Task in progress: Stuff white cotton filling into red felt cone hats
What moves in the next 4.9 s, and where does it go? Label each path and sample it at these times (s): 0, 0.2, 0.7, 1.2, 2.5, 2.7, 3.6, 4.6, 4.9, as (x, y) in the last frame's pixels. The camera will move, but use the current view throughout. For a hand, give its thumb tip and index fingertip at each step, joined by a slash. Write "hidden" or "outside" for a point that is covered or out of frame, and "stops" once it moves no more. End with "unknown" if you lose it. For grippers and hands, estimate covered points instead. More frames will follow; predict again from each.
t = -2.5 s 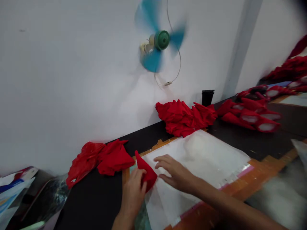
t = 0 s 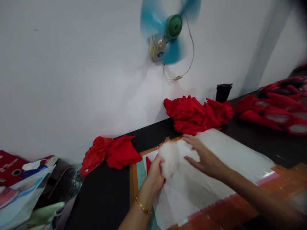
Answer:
large wad of white cotton: (175, 157) (172, 158) (173, 165) (174, 164) (177, 167) (175, 165) (176, 162) (179, 165) (177, 164)
right hand: (188, 155)/(183, 139) (178, 161)/(174, 157) (180, 173)/(174, 147) (183, 167)/(174, 164) (183, 168)/(182, 171) (185, 166)/(183, 168) (188, 159)/(182, 154) (187, 171)/(181, 157) (189, 166)/(183, 163)

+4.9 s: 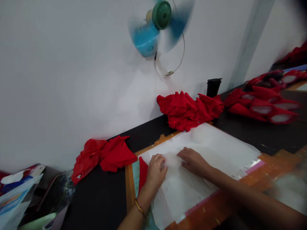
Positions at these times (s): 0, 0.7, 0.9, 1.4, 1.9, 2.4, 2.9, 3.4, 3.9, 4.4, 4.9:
large wad of white cotton: (173, 163) (174, 164) (171, 164) (171, 164) (171, 163) (177, 166) (169, 169) (169, 165) (172, 168) (175, 165) (183, 170)
left hand: (165, 167)/(168, 164) (165, 168)/(171, 167) (162, 166)/(167, 166) (165, 166)/(164, 156) (162, 168)/(162, 156) (171, 175)/(174, 171) (163, 168)/(165, 164) (165, 170)/(163, 159) (161, 171)/(167, 168) (166, 173)/(163, 153) (185, 169)/(186, 166)
right hand: (184, 163)/(178, 161) (183, 162)/(177, 163) (182, 161)/(177, 162) (181, 170)/(179, 160) (184, 170)/(177, 162) (188, 168)/(184, 169) (175, 169)/(166, 158) (179, 165)/(170, 154) (181, 166)/(175, 165) (190, 164)/(185, 147) (193, 167)/(187, 164)

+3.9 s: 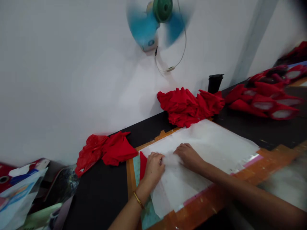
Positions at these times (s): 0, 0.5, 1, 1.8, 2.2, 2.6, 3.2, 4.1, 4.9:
red felt cone hat: (143, 164) (143, 164) (143, 164) (143, 164) (143, 164) (143, 164) (143, 164) (143, 164) (143, 175)
large wad of white cotton: (171, 161) (174, 158) (182, 163) (175, 165) (179, 164) stops
small tuft of white cotton: hidden hidden (188, 160) (185, 130) (185, 130) (185, 129) (171, 143) (159, 169) hidden
left hand: (161, 165)/(167, 161) (165, 165)/(163, 147) (184, 162)/(185, 159) (168, 166)/(172, 157) (171, 166)/(172, 157) (179, 162)/(180, 154) (172, 145)/(169, 142) (162, 168)/(158, 164) (145, 173)/(148, 171)
right hand: (180, 160)/(175, 158) (189, 157)/(184, 141) (192, 160)/(186, 158) (180, 165)/(178, 158) (187, 163)/(179, 152) (188, 138)/(183, 135) (172, 142)/(173, 144) (162, 172)/(157, 167) (161, 183)/(157, 180)

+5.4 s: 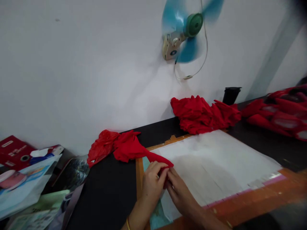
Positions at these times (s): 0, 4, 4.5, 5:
red felt cone hat: (160, 162) (167, 209) (152, 197) (156, 192)
left hand: (166, 169)/(170, 169) (154, 183)/(160, 190) (140, 172)/(142, 171) (149, 167)/(149, 168)
right hand: (168, 178)/(159, 173) (147, 209)/(137, 212) unknown

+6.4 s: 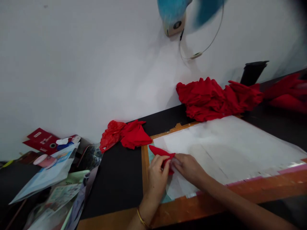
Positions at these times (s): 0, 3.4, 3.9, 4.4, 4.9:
red felt cone hat: (163, 157) (150, 162) (154, 161) (151, 160) (159, 165)
large wad of white cotton: hidden (157, 170) (166, 167) (166, 166) hidden
left hand: (168, 160)/(172, 159) (145, 153)/(152, 154) (150, 155)/(151, 153) (151, 155)/(151, 153) (165, 167)/(161, 159)
right hand: (173, 162)/(172, 164) (170, 177)/(159, 171) (164, 176)/(156, 174) (165, 181)/(156, 175) (161, 180)/(154, 179)

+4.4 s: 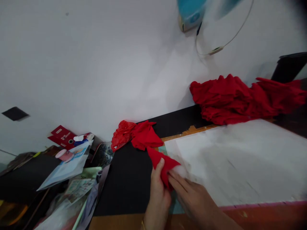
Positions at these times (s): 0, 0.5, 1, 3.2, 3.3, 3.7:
red felt cone hat: (164, 164) (172, 170) (169, 179) (171, 185) (161, 177) (158, 175)
large wad of white cotton: (180, 172) hidden hidden hidden (173, 181) (165, 176)
left hand: (164, 159)/(163, 156) (180, 174)/(174, 164) (162, 168)/(166, 163) (169, 175)/(166, 165) (155, 163)/(158, 160) (148, 159)/(158, 158)

